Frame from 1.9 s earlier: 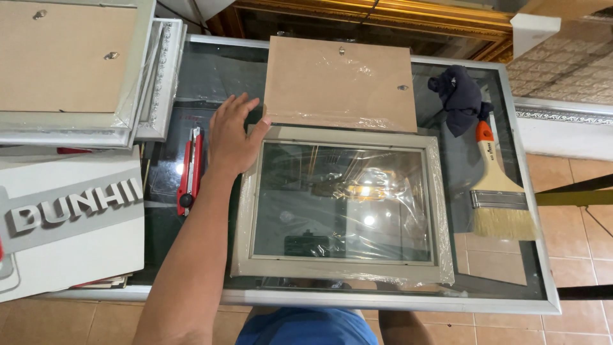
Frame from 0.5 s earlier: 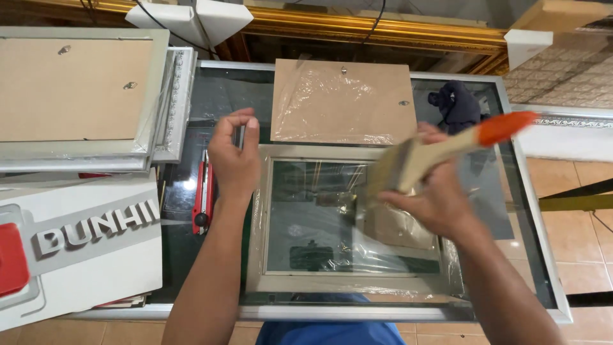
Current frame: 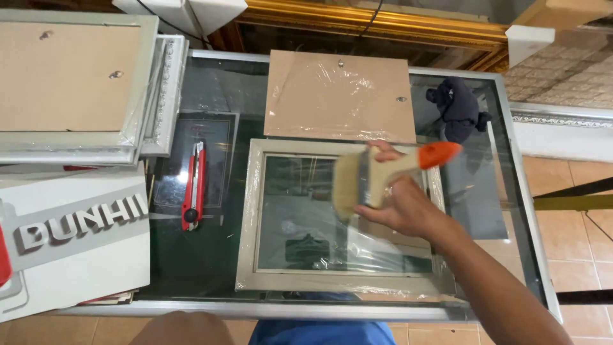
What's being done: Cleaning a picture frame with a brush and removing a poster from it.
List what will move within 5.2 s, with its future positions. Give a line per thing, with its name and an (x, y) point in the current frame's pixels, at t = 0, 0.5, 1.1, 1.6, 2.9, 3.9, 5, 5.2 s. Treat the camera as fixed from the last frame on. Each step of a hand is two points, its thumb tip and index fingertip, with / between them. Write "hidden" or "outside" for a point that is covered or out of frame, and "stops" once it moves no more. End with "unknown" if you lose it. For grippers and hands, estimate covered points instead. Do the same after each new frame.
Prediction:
wide paintbrush with orange-tipped wooden handle: (388, 172) (334, 158) (468, 165) (312, 125) (391, 135) (472, 297) (450, 230) (315, 210)
right hand: (358, 213)/(374, 157) (304, 215)/(324, 144) (429, 199)/(452, 159) (307, 150)/(302, 129) (372, 158)/(373, 142) (472, 301)/(467, 279) (436, 230)/(435, 211) (317, 218)/(315, 193)

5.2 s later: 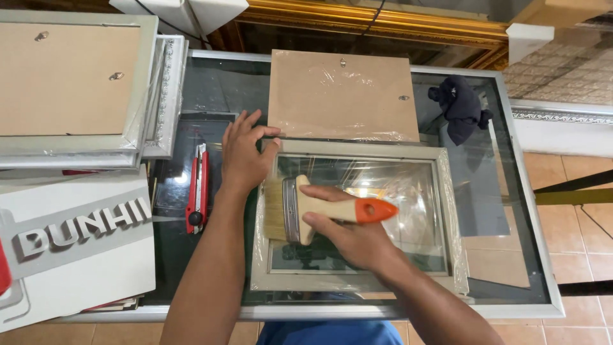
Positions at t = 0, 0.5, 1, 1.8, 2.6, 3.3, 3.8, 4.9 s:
wide paintbrush with orange-tipped wooden handle: (318, 209) (441, 179) (471, 163) (437, 203) (418, 121) (385, 240) (363, 233) (372, 140)
left hand: (277, 143)/(278, 134) (266, 137)/(268, 129) (272, 136)/(257, 109) (430, 224)/(429, 202) (411, 150)/(401, 135) (381, 243)/(390, 220) (359, 235)/(366, 212) (378, 148)/(377, 124)
right hand: (320, 217)/(317, 191) (431, 180)/(427, 164) (455, 165)/(450, 147) (460, 113)/(428, 121) (462, 115)/(431, 130) (459, 117)/(431, 133) (454, 118)/(431, 133) (459, 112)/(430, 128)

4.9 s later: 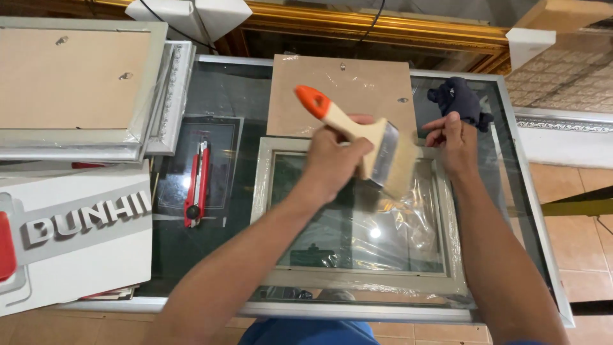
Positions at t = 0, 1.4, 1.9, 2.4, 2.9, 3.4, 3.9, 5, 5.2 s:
wide paintbrush with orange-tipped wooden handle: (362, 137) (416, 193) (208, 201) (390, 237) (275, 240) (336, 194) (340, 124) (434, 159) (408, 229)
left hand: (367, 144)/(367, 122) (429, 200)/(426, 184) (245, 205)/(240, 189) (398, 245)/(399, 228) (281, 247)/(284, 228) (334, 205)/(337, 192) (342, 142)/(338, 128) (423, 179)/(426, 163) (411, 235)/(417, 219)
right hand: (453, 112)/(426, 129) (449, 113)/(426, 130) (445, 114)/(426, 130) stops

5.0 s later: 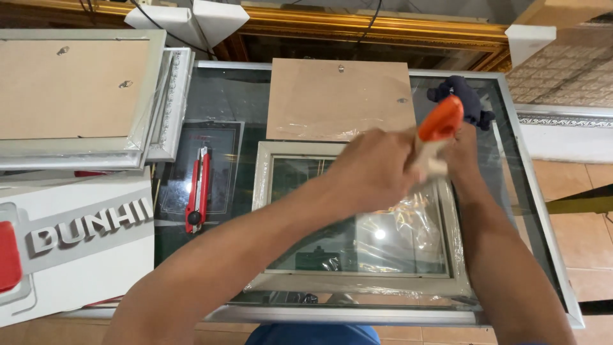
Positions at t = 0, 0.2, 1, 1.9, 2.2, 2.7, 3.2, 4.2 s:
wide paintbrush with orange-tipped wooden handle: (427, 156) (404, 227) (426, 124) (370, 145) (263, 152) (272, 172) (275, 192) (309, 207)
left hand: (416, 176)/(419, 160) (407, 233)/(413, 217) (427, 142)/(431, 121) (377, 145)/(364, 142) (274, 149)/(262, 139) (272, 177)/(272, 162) (277, 200)/(284, 182) (308, 214)/(324, 194)
right hand: (440, 116)/(428, 132) (440, 115)/(426, 132) (455, 111)/(428, 127) (461, 111)/(430, 124) (458, 111)/(429, 125) (459, 113)/(430, 126) (457, 113)/(429, 126) (454, 111)/(426, 125)

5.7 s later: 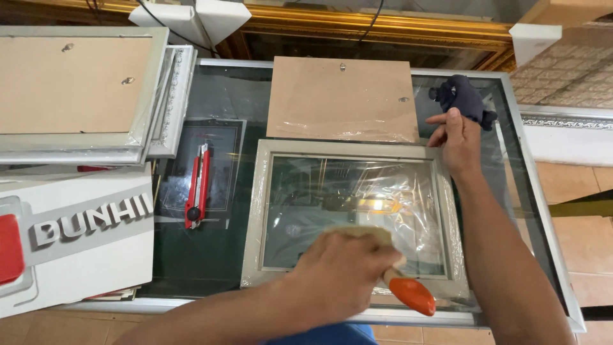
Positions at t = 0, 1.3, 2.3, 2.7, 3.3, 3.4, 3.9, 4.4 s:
wide paintbrush with orange-tipped wooden handle: (378, 264) (454, 277) (426, 237) (345, 235) (297, 225) (364, 210) (311, 196) (357, 173)
left hand: (374, 270)/(394, 254) (450, 280)/(456, 271) (433, 242)/(425, 230) (353, 242)/(348, 234) (310, 231)/(307, 218) (374, 221)/(369, 207) (319, 202)/(318, 189) (365, 181)/(364, 166)
right hand: (456, 108)/(429, 123) (474, 108)/(439, 115) (462, 108)/(433, 120) (462, 108)/(432, 120) (457, 107)/(429, 120) (459, 106)/(430, 120) (467, 108)/(435, 119) (473, 108)/(439, 117)

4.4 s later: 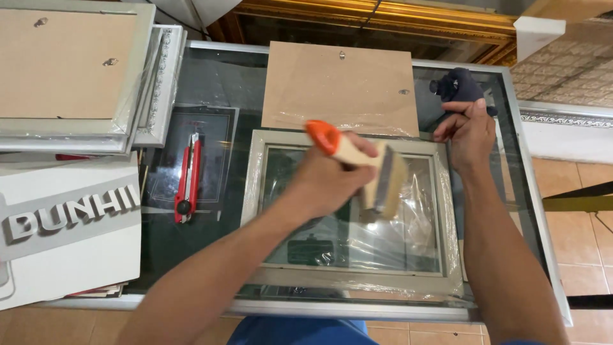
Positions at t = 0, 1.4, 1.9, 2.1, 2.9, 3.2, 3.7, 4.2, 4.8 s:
wide paintbrush with orange-tipped wooden handle: (364, 166) (311, 172) (345, 136) (357, 218) (413, 116) (408, 176) (437, 179) (424, 113) (477, 107)
left hand: (373, 174)/(371, 158) (320, 175)/(322, 165) (357, 146)/(354, 130) (368, 217)/(368, 206) (417, 141)/(407, 127) (419, 182)/(413, 170) (452, 190)/(445, 177) (431, 119)/(418, 97) (270, 114)/(266, 112)
right hand: (483, 100)/(446, 109) (472, 100)/(444, 108) (475, 101)/(446, 109) (474, 101)/(444, 110) (473, 100)/(443, 109) (472, 102)/(442, 111) (499, 100)/(451, 109) (424, 139)/(431, 112) (474, 117)/(465, 97)

